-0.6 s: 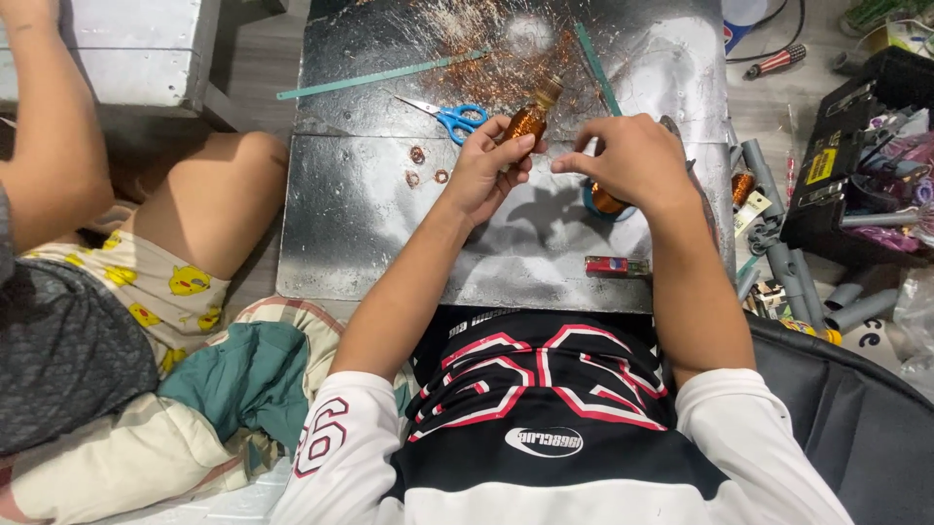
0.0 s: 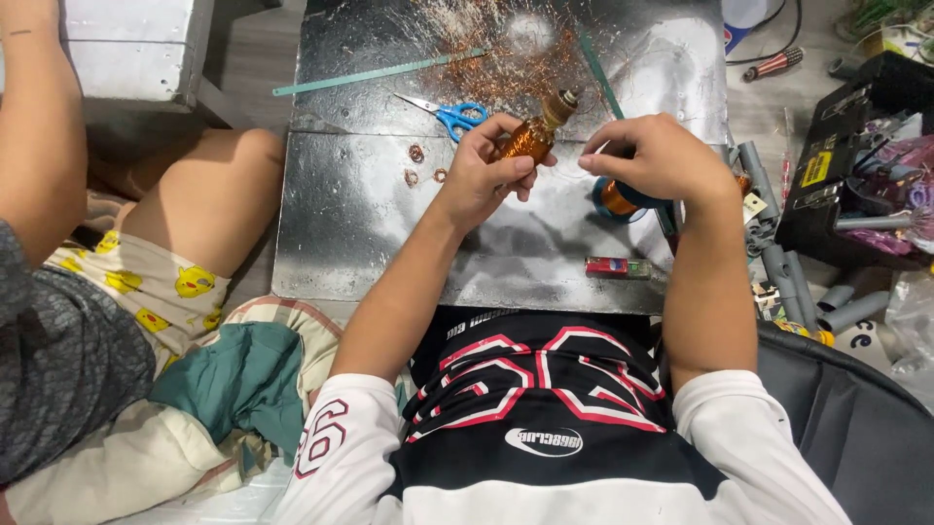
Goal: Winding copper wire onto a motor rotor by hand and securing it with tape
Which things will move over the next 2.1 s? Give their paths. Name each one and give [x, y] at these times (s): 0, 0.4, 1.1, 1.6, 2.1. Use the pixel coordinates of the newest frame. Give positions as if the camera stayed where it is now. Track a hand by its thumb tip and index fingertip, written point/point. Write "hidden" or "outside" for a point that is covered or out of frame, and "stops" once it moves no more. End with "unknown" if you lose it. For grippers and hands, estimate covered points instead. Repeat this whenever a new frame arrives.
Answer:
copper-wound motor rotor: [533, 137] [531, 136] [529, 124] [551, 132] [562, 133]
blue spool of copper wire: [622, 195] [631, 194] [643, 184] stops
left hand: [532, 155]/[529, 134] [529, 153]/[528, 136] [533, 147]/[528, 126] [557, 157]/[545, 121] [562, 159]/[532, 129]
right hand: [592, 157]/[589, 149] [594, 148]/[605, 139] [594, 111]/[581, 107] [559, 119]/[535, 108] [583, 101]/[555, 111]

